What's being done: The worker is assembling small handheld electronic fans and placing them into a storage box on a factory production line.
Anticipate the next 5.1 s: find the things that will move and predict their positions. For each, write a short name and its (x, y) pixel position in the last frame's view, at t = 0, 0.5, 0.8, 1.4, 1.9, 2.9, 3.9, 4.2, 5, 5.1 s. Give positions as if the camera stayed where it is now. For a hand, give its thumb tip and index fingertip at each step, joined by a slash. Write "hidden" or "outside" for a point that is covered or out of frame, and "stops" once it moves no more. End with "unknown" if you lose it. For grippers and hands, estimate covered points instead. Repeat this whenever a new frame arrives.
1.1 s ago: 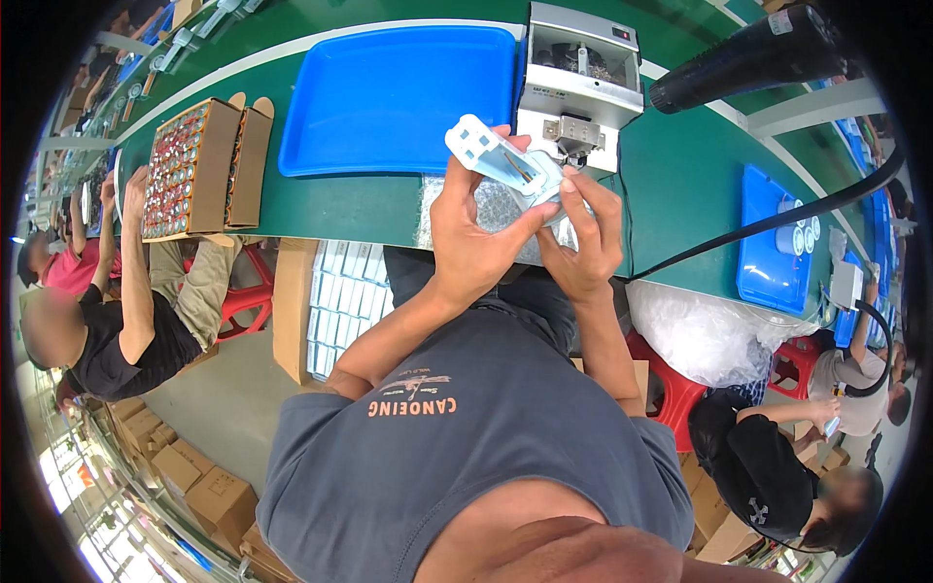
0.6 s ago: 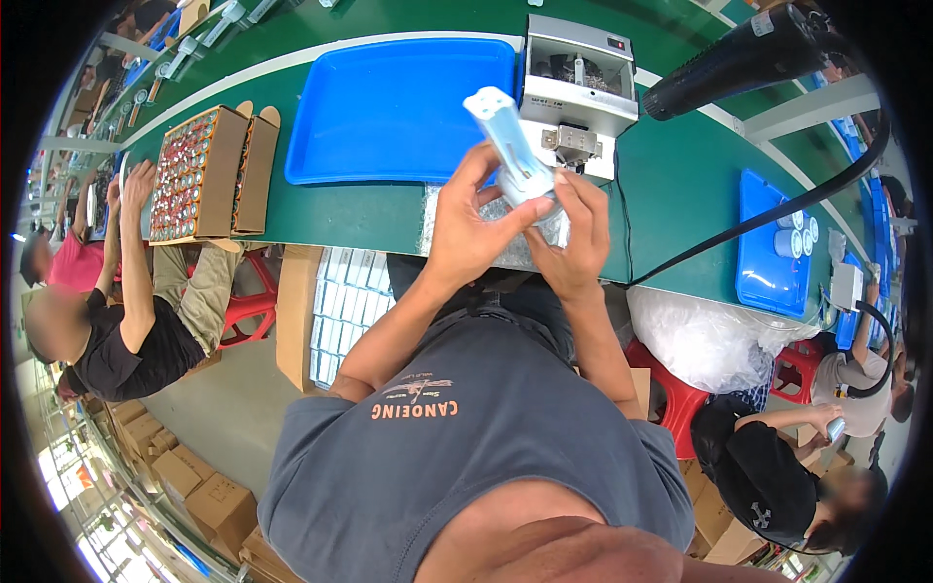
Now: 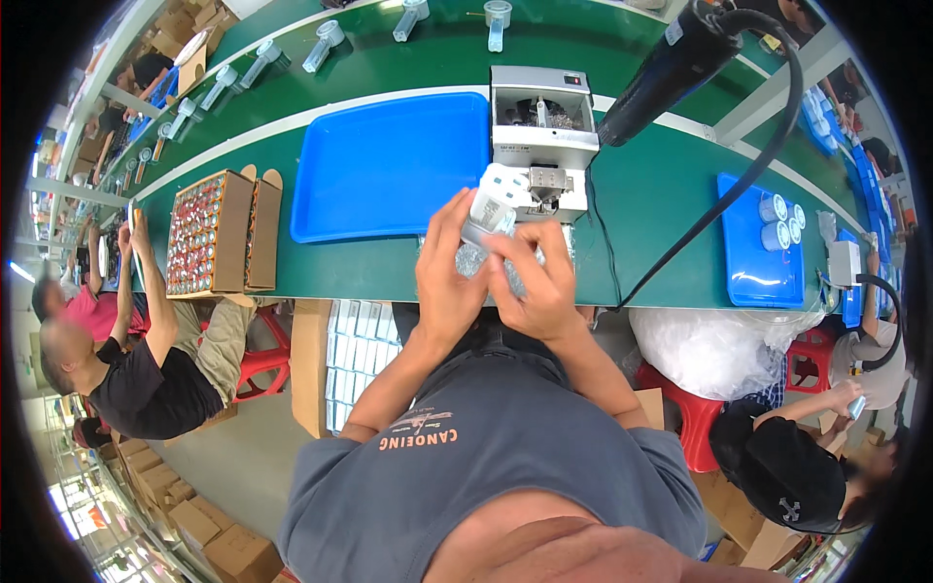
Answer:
light blue handheld fan: (488, 219) (479, 225) (510, 234) (523, 272) (445, 93) (456, 108) stops
left hand: (492, 253)/(468, 196) (490, 252)/(464, 208) (494, 252)/(482, 205) (493, 276)/(520, 253) (472, 104)/(430, 100) (381, 337)/(365, 327) (383, 328)/(351, 312) (381, 324)/(355, 312) (393, 330)/(378, 317) (390, 332)/(373, 318)
right hand: (498, 264)/(489, 234) (496, 250)/(503, 224) (496, 251)/(505, 235) (568, 267)/(569, 254) (529, 278)/(529, 268) (536, 282)/(535, 279) (438, 344)/(429, 338) (393, 326)/(407, 326) (386, 325)/(395, 318) (383, 324)/(392, 320)

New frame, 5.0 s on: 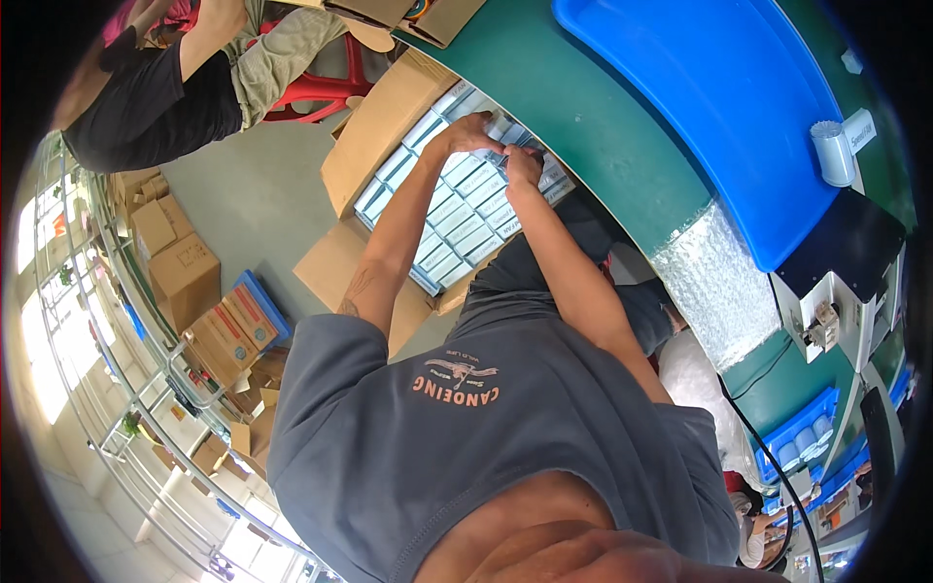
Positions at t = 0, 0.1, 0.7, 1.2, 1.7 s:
bunch of light blue fan handle parts: (504, 140) (498, 139) (470, 178) (714, 2) (740, 47)
left hand: (505, 153)/(492, 120) (501, 151)/(487, 117) (493, 207)/(451, 154) (738, 4)/outside outside
right hand: (502, 141)/(513, 139) (501, 139)/(511, 139) (497, 200)/(497, 184) (756, 17)/(735, 11) (812, 99)/(811, 76)

